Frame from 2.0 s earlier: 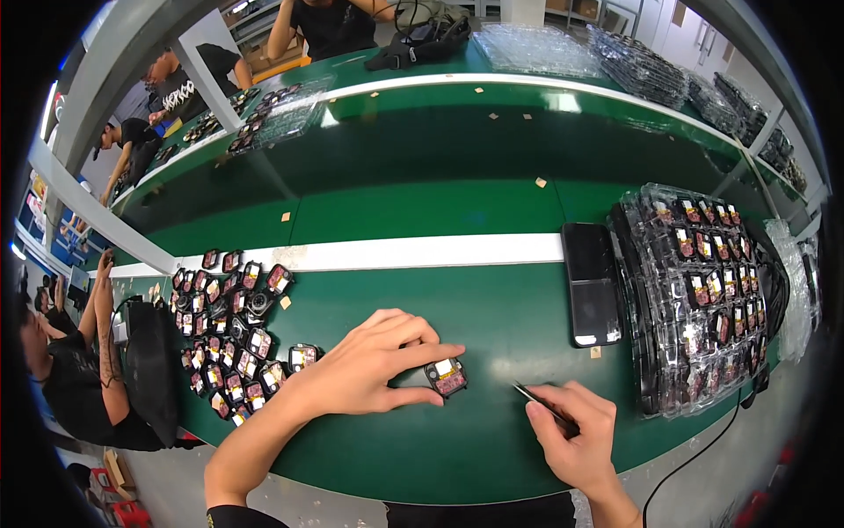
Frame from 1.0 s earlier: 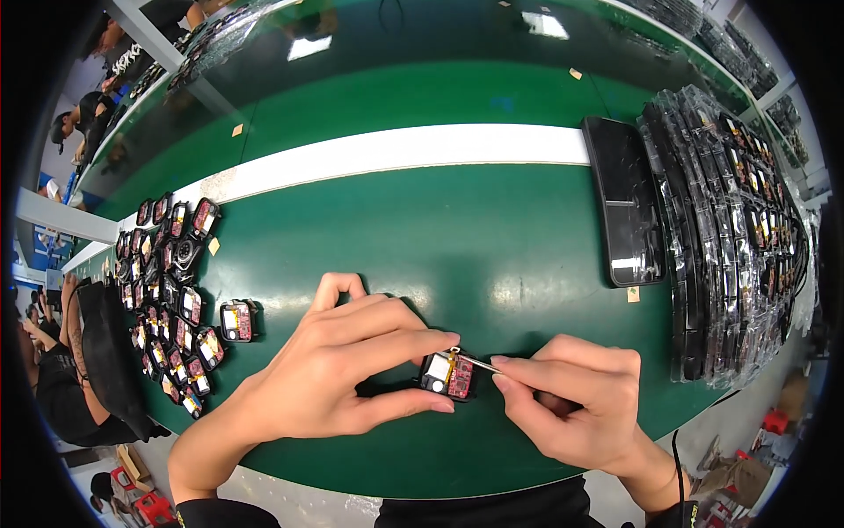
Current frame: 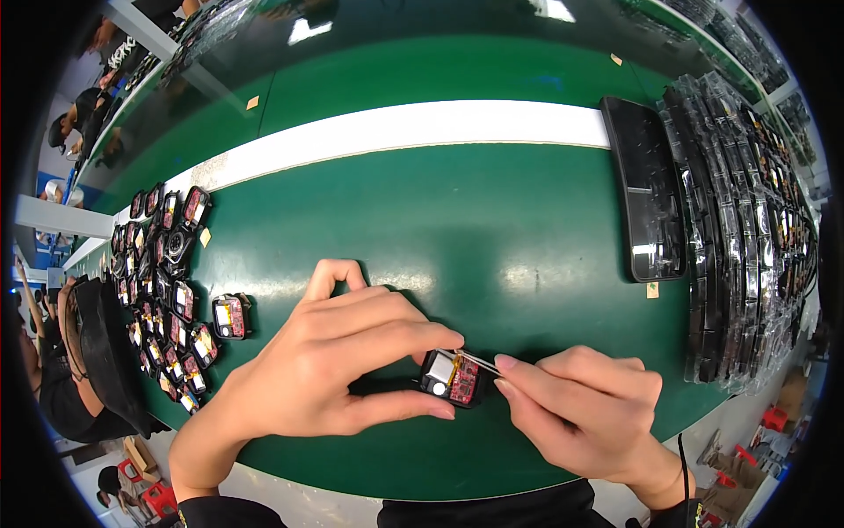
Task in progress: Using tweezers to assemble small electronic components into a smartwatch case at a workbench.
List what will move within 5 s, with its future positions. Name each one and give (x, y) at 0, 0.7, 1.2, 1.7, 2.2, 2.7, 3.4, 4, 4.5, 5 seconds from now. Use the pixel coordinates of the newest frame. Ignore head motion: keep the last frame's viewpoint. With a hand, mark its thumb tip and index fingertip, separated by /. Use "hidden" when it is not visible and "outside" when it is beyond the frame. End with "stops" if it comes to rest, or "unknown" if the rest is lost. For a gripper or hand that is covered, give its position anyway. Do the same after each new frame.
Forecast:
metal tweezers: (493, 368) (489, 376) (489, 380) (518, 363) hidden hidden hidden (551, 382) (528, 400) (514, 393)
open black smartwatch case: (451, 378) (444, 386) (444, 392) (449, 384) (447, 385) (805, 340) (809, 345) (810, 354) hidden hidden
open black smartwatch case: hidden hidden hidden hidden hidden hidden (397, 316) (449, 340) (465, 392) (465, 397)
left hand: (435, 418)/(449, 341) (430, 431)/(450, 354) (433, 424)/(450, 363) (436, 400)/(458, 347) (389, 388)/(412, 317) (212, 230)/(203, 189) (374, 347)/(418, 283) (435, 385)/(447, 294) (441, 426)/(475, 358) (443, 434)/(471, 361)
right hand: (511, 377)/(502, 361) (511, 385)/(501, 367) (506, 390)/(499, 375) (513, 375)/(514, 346) (439, 403)/(457, 347) (768, 340)/(793, 327) (791, 350)/(796, 342) (533, 386)/(530, 361) (521, 401)/(522, 386) (520, 400)/(522, 385)

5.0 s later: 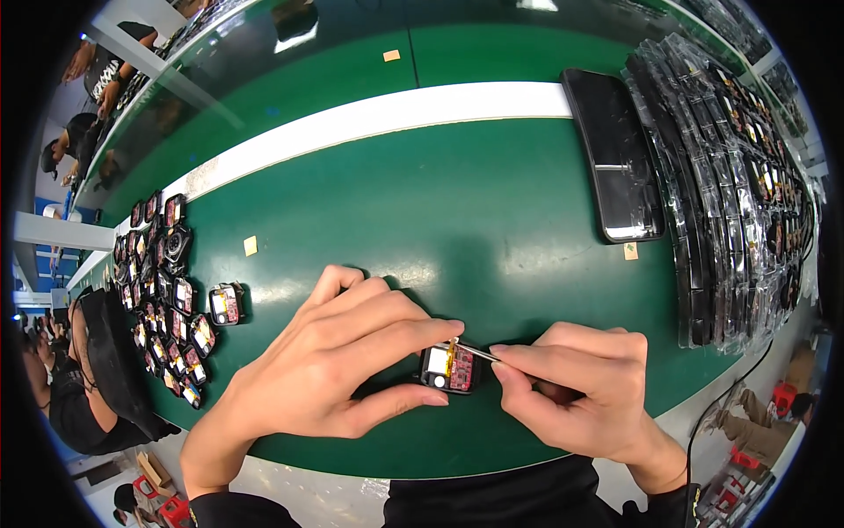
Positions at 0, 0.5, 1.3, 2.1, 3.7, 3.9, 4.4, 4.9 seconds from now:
metal tweezers: (498, 360) (490, 356) (487, 365) stops
open black smartwatch case: (450, 367) (449, 364) (437, 373) stops
left hand: (432, 406)/(452, 330) (435, 402)/(445, 333) (420, 411)/(440, 341) (417, 405)/(434, 345) stops
right hand: (506, 368)/(505, 352) (501, 364)/(498, 345) (500, 374)/(494, 358) (494, 375)/(490, 360) (498, 374)/(492, 362) stops

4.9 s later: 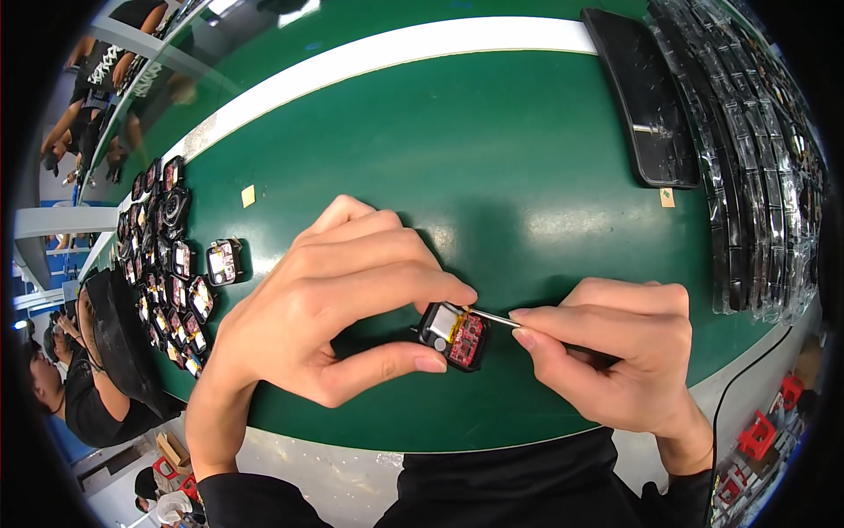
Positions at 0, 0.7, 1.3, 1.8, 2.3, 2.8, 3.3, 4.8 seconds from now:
metal tweezers: (512, 323) (502, 340) (514, 327) (512, 328) (513, 331) (512, 328) (509, 331) (566, 333)
open black smartwatch case: (454, 335) (451, 340) (458, 337) (455, 340) (450, 338) (454, 338) (455, 342) (418, 305)
left hand: (431, 377)/(448, 297) (429, 369)/(453, 307) (438, 388)/(451, 295) (437, 392)/(449, 298) (436, 393)/(444, 296) (436, 391)/(444, 296) (439, 394)/(448, 301) (416, 340)/(416, 274)
right hand: (531, 331)/(525, 316) (532, 349)/(513, 323) (532, 335)/(530, 318) (533, 336)/(526, 318) (533, 338)/(523, 319) (540, 335)/(523, 316) (535, 339)/(520, 320) (552, 337)/(561, 308)

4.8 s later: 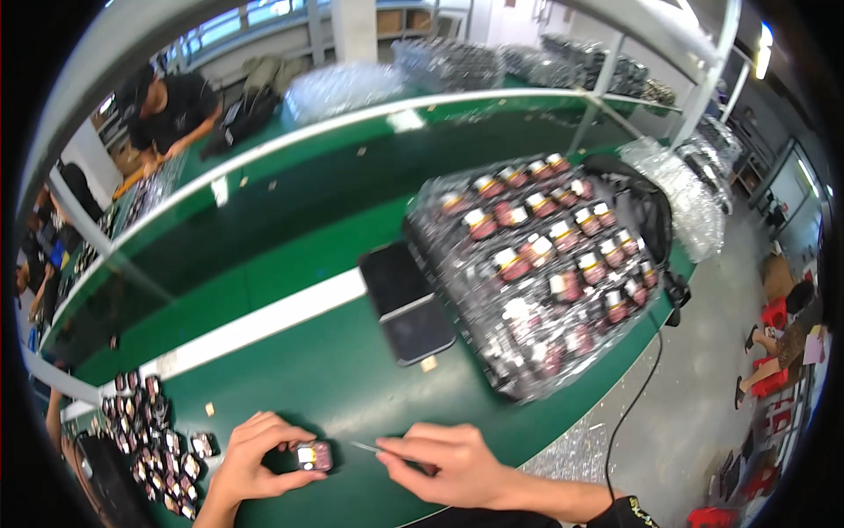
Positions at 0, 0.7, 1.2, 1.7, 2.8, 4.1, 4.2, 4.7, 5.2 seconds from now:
metal tweezers: (389, 454) (385, 456) (398, 460) (406, 455) (424, 445) (397, 458) (395, 459) (376, 456) (373, 455)
open black smartwatch case: (314, 457) (592, 336) (599, 330) stops
open black smartwatch case: hidden hidden hidden hidden (288, 397) (351, 466) stops
left hand: (322, 477)/(309, 441) (575, 360)/(598, 311) unknown
right hand: (383, 458)/(378, 442) (381, 459)/(375, 448) (388, 463)/(384, 453) (394, 456)/(392, 445) (407, 444)/(404, 433) (391, 459)/(379, 451) stops

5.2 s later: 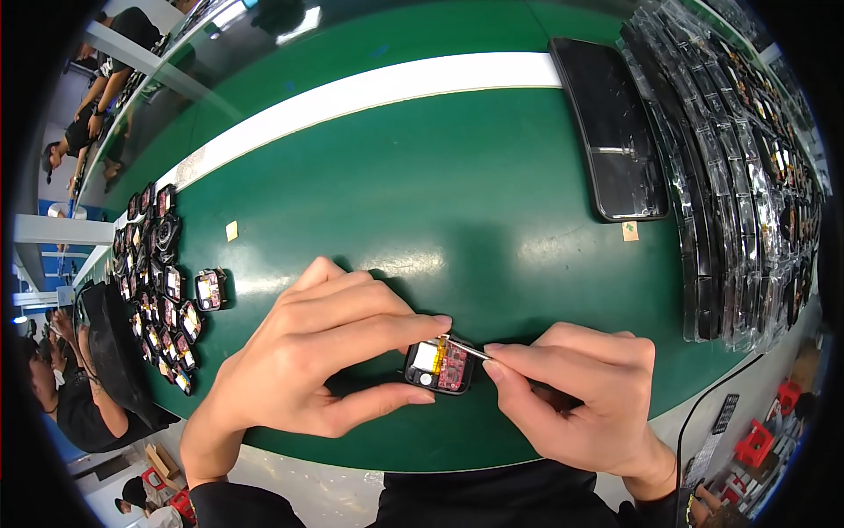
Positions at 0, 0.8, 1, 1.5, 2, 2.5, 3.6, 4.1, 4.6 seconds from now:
metal tweezers: (488, 358) (480, 357) (483, 367) (477, 370) (477, 374) (524, 374) (530, 394) (536, 399) (544, 385)
open black smartwatch case: (439, 366) (436, 364) (429, 375) (427, 379) (427, 385) (429, 361) (699, 25) stops
left hand: (417, 404)/(439, 326) (417, 404)/(430, 328) (409, 417)/(425, 336) (410, 420)/(430, 346) (412, 415)/(429, 358) (412, 384)/(436, 337) outside (189, 189)/(185, 170) (212, 187)/(204, 149)
right hand: (501, 367)/(499, 350) (497, 366)/(494, 348) (497, 372)/(495, 356) (496, 376)/(491, 360) (494, 383)/(489, 367) (519, 374)/(522, 357) (518, 387)/(514, 370) (522, 393)/(521, 374) (524, 379)/(527, 363)

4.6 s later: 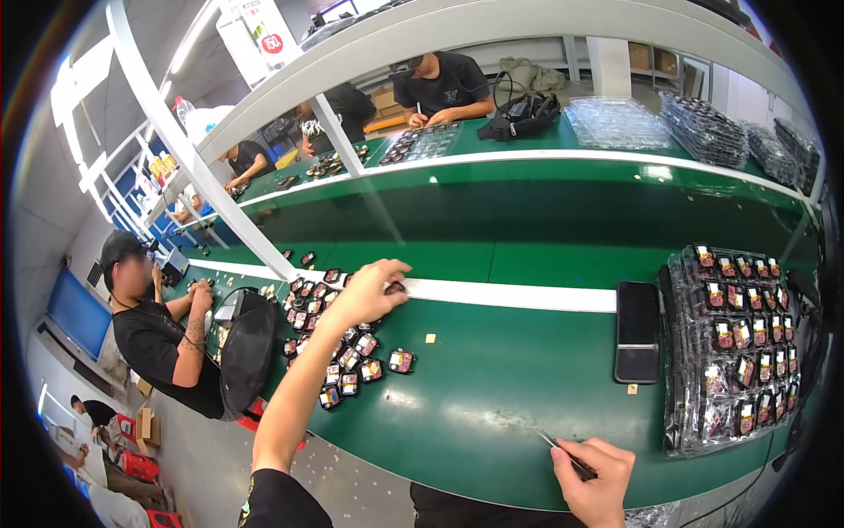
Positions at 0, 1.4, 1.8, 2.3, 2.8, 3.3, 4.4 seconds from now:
metal tweezers: (568, 455) (567, 445) (552, 446) (549, 442) (547, 440) (544, 446) (541, 448)
open black smartwatch case: (394, 289) (526, 433) (525, 443) (523, 442) (524, 441) (514, 446) (513, 449)
left hand: (408, 299)/(411, 273) (508, 448)/(535, 412) (501, 465)/(533, 422) (501, 466)/(529, 421) (504, 464)/(528, 421) (491, 466)/(522, 429) (495, 467)/(521, 434)

